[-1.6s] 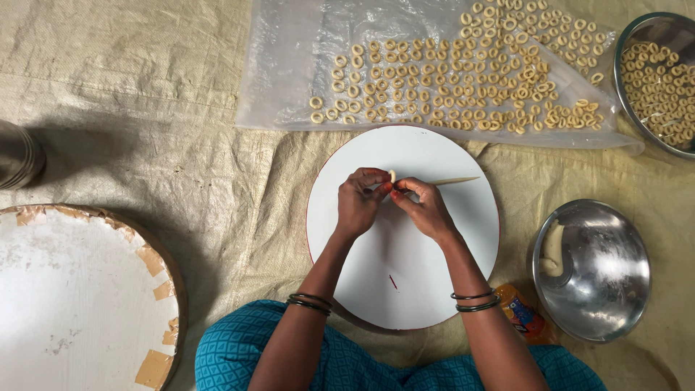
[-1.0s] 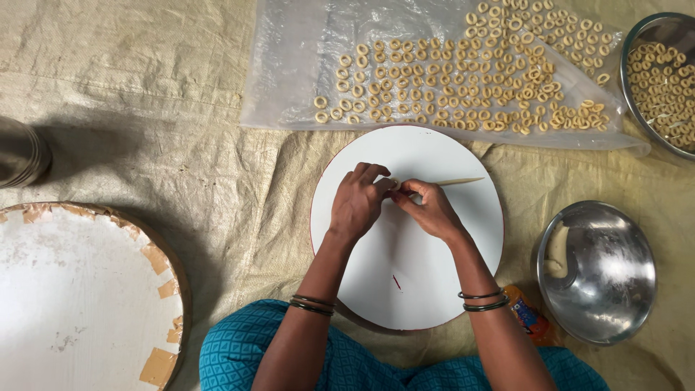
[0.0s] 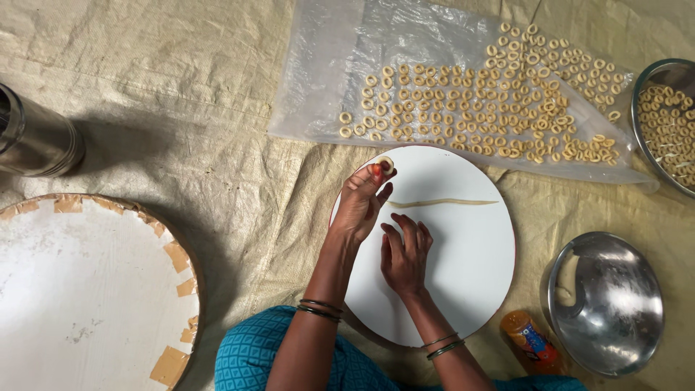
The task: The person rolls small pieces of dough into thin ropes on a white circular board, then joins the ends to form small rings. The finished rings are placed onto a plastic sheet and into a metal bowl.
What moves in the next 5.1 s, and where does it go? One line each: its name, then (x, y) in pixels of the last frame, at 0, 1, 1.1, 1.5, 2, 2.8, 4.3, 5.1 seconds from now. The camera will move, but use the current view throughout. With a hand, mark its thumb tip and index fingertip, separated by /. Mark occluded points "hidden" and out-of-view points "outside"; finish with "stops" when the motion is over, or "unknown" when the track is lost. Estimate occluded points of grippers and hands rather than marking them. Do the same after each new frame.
small dough ring: (386, 165) (379, 164) (382, 165) (379, 162) (379, 160) (378, 164) (377, 99) (359, 110)
left hand: (379, 169)/(388, 171) (373, 169)/(383, 165) (374, 168)/(383, 167) (369, 165)/(381, 164) (373, 168)/(379, 168) (370, 165)/(382, 162) (346, 152)/(349, 150) (347, 152)/(354, 149)

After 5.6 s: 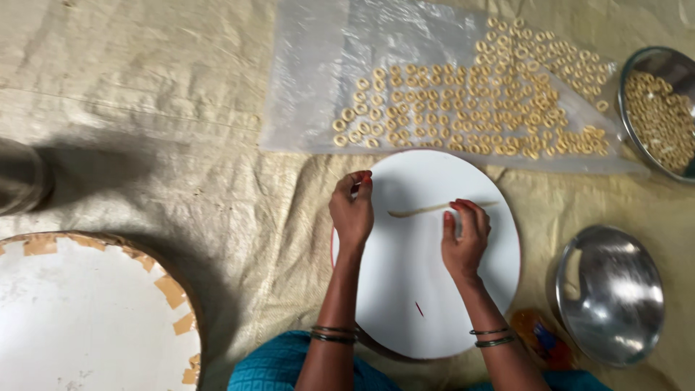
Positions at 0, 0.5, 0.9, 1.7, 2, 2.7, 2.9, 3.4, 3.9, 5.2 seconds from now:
thin dough rope: (441, 206) (443, 209) (439, 203) (430, 200) (422, 203) (422, 199) (422, 200) (419, 201) (419, 212) (419, 212)
small dough ring: hidden hidden hidden (410, 189) (406, 184) (411, 189) (413, 194) (387, 176) (377, 170) (371, 165)
left hand: (366, 179)/(366, 173) (394, 221)/(398, 206) (405, 210)/(402, 202) (403, 195)/(412, 193) (402, 194)/(410, 192) (409, 200)/(411, 189) (407, 202)/(412, 193) (385, 183)/(387, 176) (379, 178)/(384, 176) (366, 179)/(372, 173)
right hand: (445, 212)/(450, 204) (423, 216)/(423, 209) (433, 208)/(436, 202) (420, 202)/(418, 194) (412, 205)/(410, 195) (414, 207)/(419, 193) (414, 207)/(419, 195) (414, 199)/(414, 192) (373, 231)/(374, 214) (374, 230)/(376, 212)

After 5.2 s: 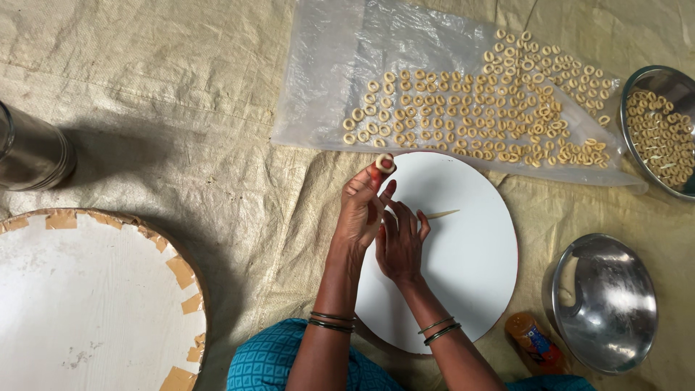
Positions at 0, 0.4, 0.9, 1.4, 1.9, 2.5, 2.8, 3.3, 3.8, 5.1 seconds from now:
thin dough rope: (428, 216) (428, 216) (428, 216) (428, 216) (428, 216) (428, 216) (428, 216) (428, 216) (428, 216) (412, 216)
small dough ring: (386, 163) (384, 164) (382, 167) (387, 162) (386, 176) (391, 176) (388, 160) (375, 85) (358, 101) (358, 101)
left hand: (378, 177)/(385, 171) (382, 179)/(387, 169) (378, 172)/(386, 173) (387, 176)/(390, 167) (383, 169)/(385, 179) (376, 173)/(379, 173) (360, 164)/(362, 155) (397, 204)/(371, 174) (394, 209)/(374, 179) (396, 222)/(396, 215)
right hand: (382, 228)/(384, 211) (381, 227)/(383, 209) (381, 227)/(385, 210) (380, 224)/(381, 210) (398, 204)/(409, 180) (395, 178)/(392, 164) (400, 170)/(393, 142) (373, 95)/(366, 78) (413, 123)/(407, 101) (423, 221)/(425, 213)

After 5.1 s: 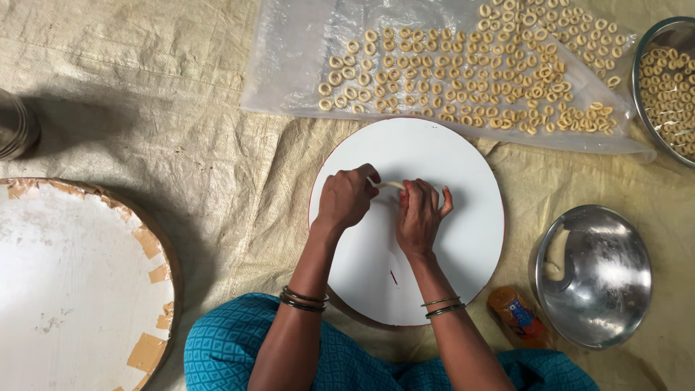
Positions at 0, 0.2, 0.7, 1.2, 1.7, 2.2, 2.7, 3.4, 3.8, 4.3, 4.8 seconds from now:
thin dough rope: (395, 186) (396, 186) (405, 185) (404, 186) (405, 189) (402, 189) (412, 186) (403, 186) (403, 182) stops
small dough ring: hidden hidden (393, 175) (398, 173) (399, 177) (398, 180) (393, 161) (388, 151) (383, 145) stops
left hand: (373, 191)/(375, 183) (376, 195)/(374, 193) (391, 177)/(396, 183) (396, 182)/(399, 177) (394, 186)/(401, 178) (390, 184)/(398, 178) (389, 168)/(394, 163) (381, 155)/(390, 162) (382, 158)/(386, 147) (385, 154)/(389, 148) (377, 152)/(386, 150)

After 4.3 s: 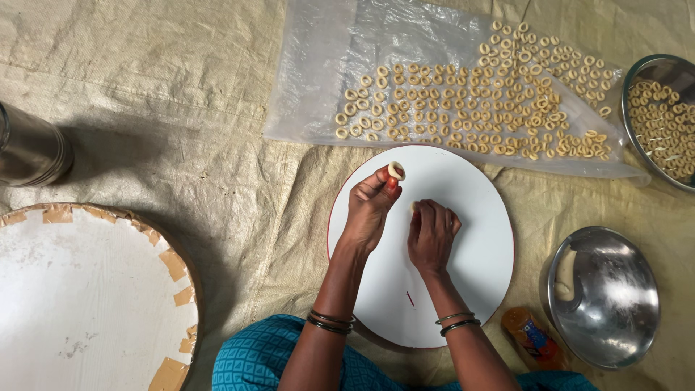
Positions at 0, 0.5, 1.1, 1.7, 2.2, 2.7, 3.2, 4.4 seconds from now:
left hand: (399, 180)/(403, 175) (391, 179)/(399, 176) (383, 177)/(401, 174) (390, 179)/(398, 172) (369, 166)/(394, 171) (381, 174)/(398, 172) (386, 173)/(398, 173) (396, 184)/(398, 169)

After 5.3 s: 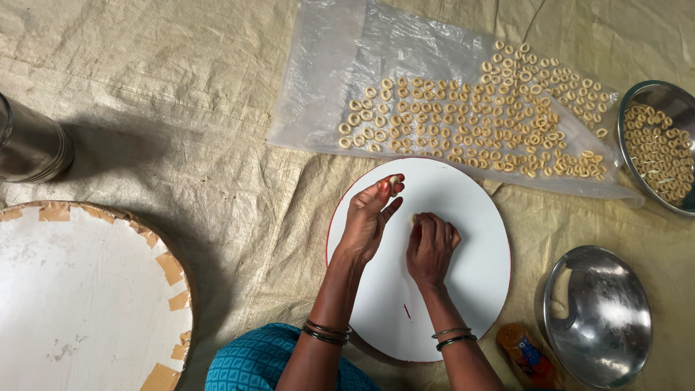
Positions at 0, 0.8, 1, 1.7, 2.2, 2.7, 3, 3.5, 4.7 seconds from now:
thin dough rope: (415, 218) (424, 230) (426, 233) (426, 233) (426, 233) (426, 233) (426, 233) (424, 238) (438, 208)
small dough ring: (393, 186) (386, 170) (384, 169) (400, 131) (364, 83) (361, 92) stops
left hand: (386, 182)/(404, 181) (367, 172)/(383, 166) (369, 172)/(384, 168) (391, 207)/(371, 177) (383, 222)/(371, 184) (382, 221)/(372, 184) (386, 225)/(375, 190) (393, 239)/(382, 195) (427, 211)/(439, 213)
right hand: (418, 226)/(419, 215) (417, 214)/(424, 206) (390, 187)/(397, 174) (387, 127)/(392, 121) (365, 80)/(368, 75) (397, 103)/(398, 89) (445, 225)/(450, 213) (426, 250)/(434, 241) (446, 216)/(441, 208)

